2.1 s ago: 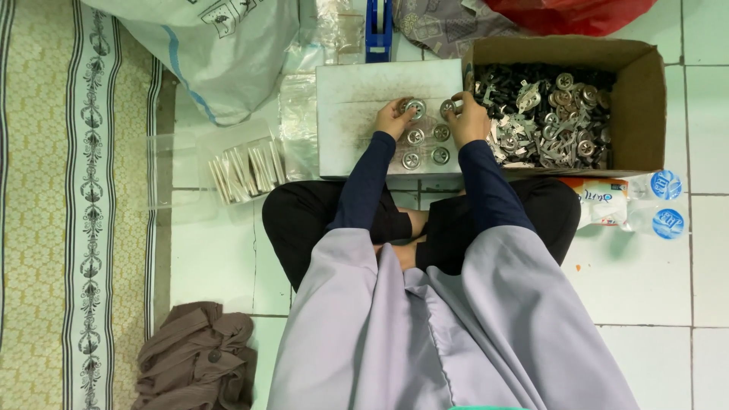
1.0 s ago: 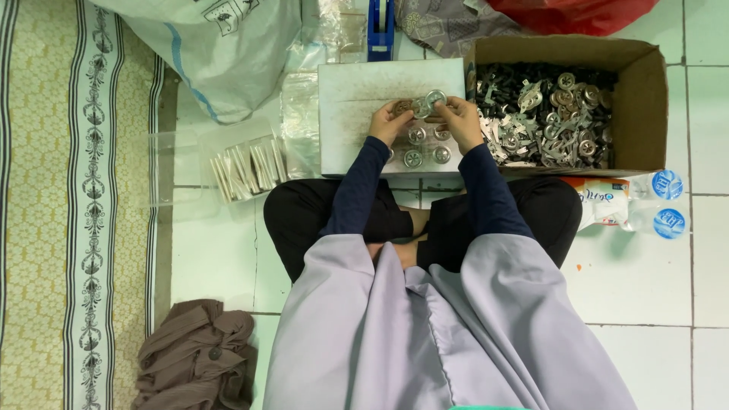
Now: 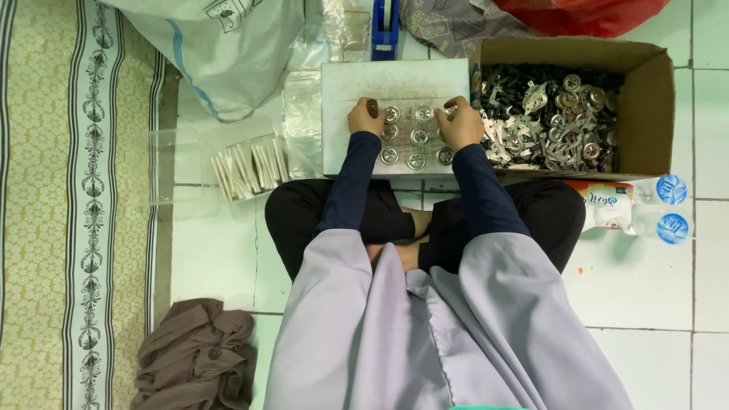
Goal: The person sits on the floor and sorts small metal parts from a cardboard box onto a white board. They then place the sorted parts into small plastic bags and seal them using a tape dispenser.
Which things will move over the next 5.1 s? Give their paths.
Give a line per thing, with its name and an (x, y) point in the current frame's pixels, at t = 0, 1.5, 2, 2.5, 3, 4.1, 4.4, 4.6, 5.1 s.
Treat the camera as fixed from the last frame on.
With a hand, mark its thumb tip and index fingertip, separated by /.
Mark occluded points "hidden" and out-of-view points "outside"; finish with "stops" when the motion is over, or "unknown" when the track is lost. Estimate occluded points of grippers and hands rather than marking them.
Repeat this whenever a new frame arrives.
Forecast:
clear plastic bag: hidden hidden hidden hidden (306, 109) (363, 145) (350, 134) (364, 132) (368, 132)
round metal disc: (372, 108) hidden hidden hidden (361, 143) stops
left hand: (381, 110)/(372, 102) (390, 149)/(374, 124) (406, 144)/(393, 114) (394, 130)/(376, 103) (325, 145)/(309, 116) (361, 130)/(354, 133) (335, 123)/(332, 132) (350, 125)/(331, 122) (389, 149)/(380, 144)
right hand: (435, 113)/(446, 109) (449, 145)/(450, 128) (428, 136)/(441, 109) (417, 132)/(422, 116) (375, 131)/(372, 112) (354, 173)/(365, 122) (382, 156)/(375, 141) (394, 135)/(393, 130) (382, 141)/(384, 138)

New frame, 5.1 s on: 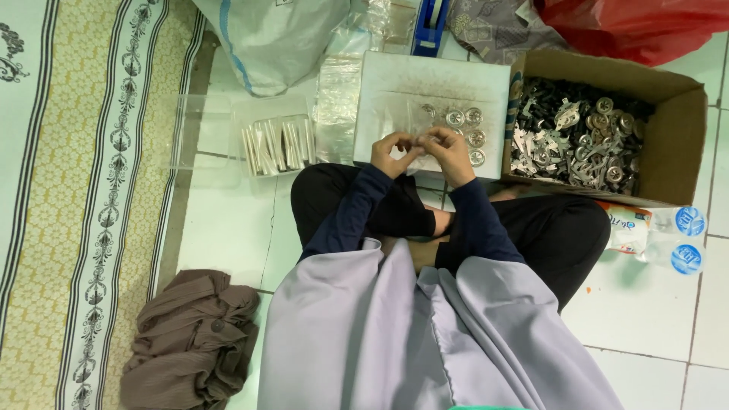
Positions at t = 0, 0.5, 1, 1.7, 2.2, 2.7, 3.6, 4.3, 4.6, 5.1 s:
clear plastic bag: (404, 128) (352, 101) (389, 128) (417, 126) (363, 114) (405, 118) (404, 118) (332, 114) (400, 122) (423, 133)
round metal disc: (398, 137) (398, 137) (414, 148) hidden hidden hidden hidden hidden hidden hidden
round metal disc: (421, 153) (421, 153) (421, 153) (421, 153) (420, 152) (454, 143) (442, 129) hidden hidden hidden
round metal disc: (425, 130) (425, 130) (425, 130) (425, 130) (425, 130) hidden hidden (422, 133) (414, 159) (438, 138)
left hand: (423, 148)/(415, 141) (345, 115)/(343, 113) (384, 119)/(381, 120) (422, 140)/(420, 138) (357, 106)/(356, 107) (426, 137)/(422, 134) (420, 133)/(418, 132) (324, 103)/(322, 100) (397, 115)/(393, 111) (425, 138)/(422, 137)
right hand: (418, 139)/(420, 135) (390, 165)/(398, 136) (420, 151)/(420, 140) (452, 134)/(455, 120) (408, 177)/(413, 150) (457, 142)/(463, 134) (441, 130)/(448, 124) (402, 164)/(416, 138) (413, 172)/(413, 164) (441, 135)/(446, 129)

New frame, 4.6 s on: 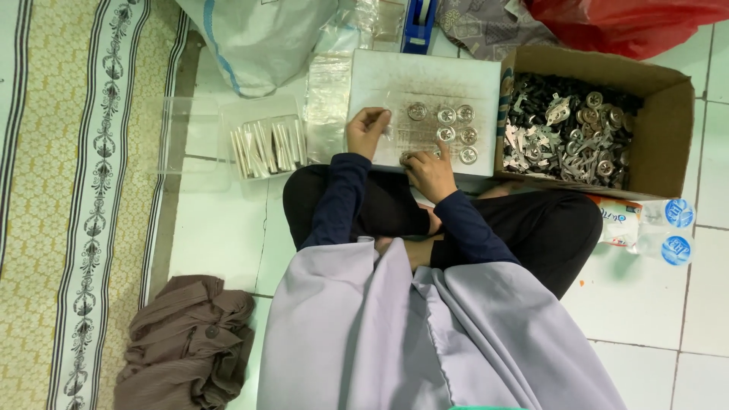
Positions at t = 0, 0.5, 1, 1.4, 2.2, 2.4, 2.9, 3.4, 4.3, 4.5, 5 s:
clear plastic bag: (393, 120) (416, 131) (408, 128) (330, 119) (419, 134) (416, 133) (376, 127) (394, 138) (395, 133) (337, 116) (414, 135)
round metal disc: (408, 157) (431, 136) (413, 123) hidden hidden hidden hidden hidden hidden hidden hidden
round metal disc: (417, 112) (417, 112) (417, 112) (418, 111) (441, 137) (435, 136) hidden hidden hidden hidden hidden
round metal disc: (445, 133) (445, 133) (445, 133) (445, 133) (445, 133) (445, 133) (445, 133) (445, 133) (447, 136) (447, 136) (434, 160)
left hand: (389, 113)/(385, 109) (418, 135)/(416, 134) (407, 128)/(406, 128) (323, 107)/(326, 112) (418, 138)/(416, 136) (418, 137)/(416, 134) (380, 115)/(379, 114) (391, 125)/(389, 124) (392, 123)/(391, 121) (332, 110)/(331, 111) (411, 137)/(409, 134)
right hand: (407, 170)/(407, 162) (435, 132)/(439, 126) (420, 124)/(423, 119) (396, 141)/(411, 117) (445, 133)/(452, 127) (439, 134)/(445, 128) (445, 121)/(446, 113) (438, 171)/(438, 167) (445, 120)/(443, 113) (437, 138)/(446, 124) (426, 171)/(429, 163)

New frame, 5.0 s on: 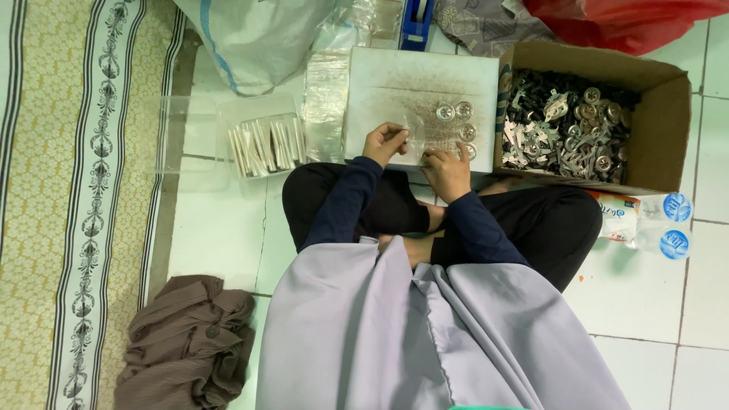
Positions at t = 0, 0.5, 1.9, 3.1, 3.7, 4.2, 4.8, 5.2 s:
clear plastic bag: (410, 131) (414, 136) (404, 137) (408, 138) (409, 137) (342, 116) (383, 134) (384, 133)
round metal disc: (431, 156) (425, 139) hidden hidden hidden hidden hidden hidden
round metal disc: (445, 112) (445, 112) (446, 146) hidden hidden hidden hidden hidden
round metal disc: (467, 132) (467, 132) (467, 132) (424, 154) (424, 141) hidden hidden hidden
round metal disc: (468, 151) (468, 151) (468, 151) (468, 151) hidden hidden (460, 157) (437, 150)
left hand: (408, 133)/(406, 130) (414, 136)/(413, 134) (418, 142)/(416, 138) (415, 143)/(413, 140) (415, 141)/(414, 138) (332, 109)/(334, 112) (413, 141)/(413, 139) (415, 142)/(415, 140)
right hand: (423, 167)/(425, 159) (430, 134)/(434, 130) (450, 148)/(454, 140) (416, 168)/(425, 157) (431, 139)/(441, 130) (453, 126)/(460, 115) (451, 173)/(449, 155) (442, 146)/(450, 126)

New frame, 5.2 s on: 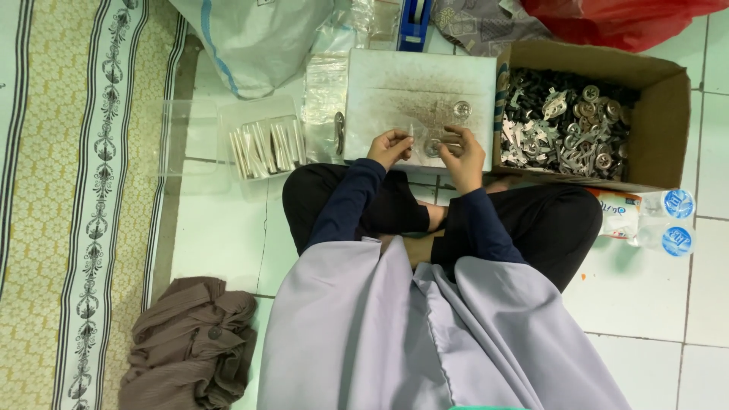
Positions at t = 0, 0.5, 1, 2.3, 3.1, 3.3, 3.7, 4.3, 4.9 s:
clear plastic bag: (382, 131) (378, 127) (358, 122) (378, 133) (350, 118) (402, 129) (468, 105) (455, 105) (462, 104)
round metal disc: (434, 147) (390, 123) hidden hidden hidden hidden hidden hidden hidden
round metal disc: (461, 109) (461, 109) (452, 121) (424, 135) hidden hidden hidden hidden hidden
left hand: (413, 140)/(413, 138) (381, 119)/(380, 117) (361, 117)/(357, 115) (409, 137)/(408, 133) (339, 116)/(342, 117) (411, 128)/(410, 125) (396, 132)/(394, 108) (408, 136)/(407, 126) (406, 131)/(404, 127)
right hand: (439, 143)/(447, 123) (426, 129)/(426, 102) (421, 155)/(444, 124) (427, 137)/(433, 125) (421, 151)/(428, 133) (385, 170)/(397, 142) (464, 110)/(447, 108) (469, 98)/(446, 95) (517, 89)/(497, 76)

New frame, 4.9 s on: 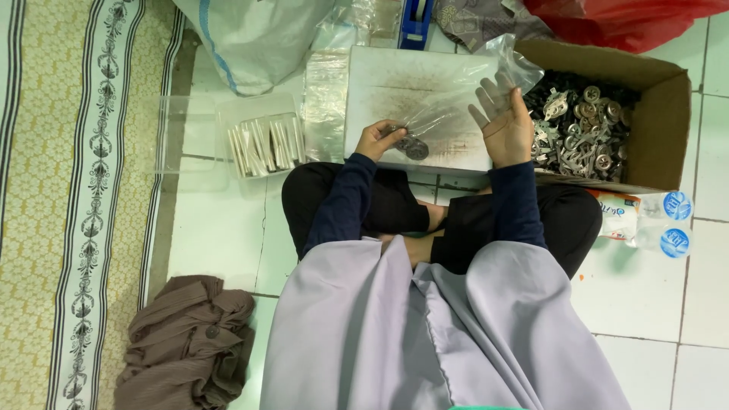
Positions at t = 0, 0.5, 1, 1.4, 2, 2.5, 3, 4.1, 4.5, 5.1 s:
clear plastic bag: (465, 102) (432, 119) (431, 125) (438, 125) (427, 121) (423, 117) (421, 123) (425, 122) stops
left hand: (408, 130)/(405, 125) (380, 119)/(376, 113) (418, 117)/(410, 98) (417, 107)/(422, 107) (404, 149)/(403, 142) (379, 116)/(380, 113) (391, 120)/(384, 100) (414, 138)/(404, 110) (404, 131)/(397, 110) (400, 137)/(384, 122)
right hand: (520, 88)/(500, 74) (486, 102)/(475, 87) (455, 114)/(443, 124) (469, 113)/(462, 109) (458, 98)/(452, 90) (486, 102)/(486, 94) (437, 117)/(443, 96) (442, 113)/(455, 88) (462, 118)/(481, 95) (459, 119)/(480, 106)

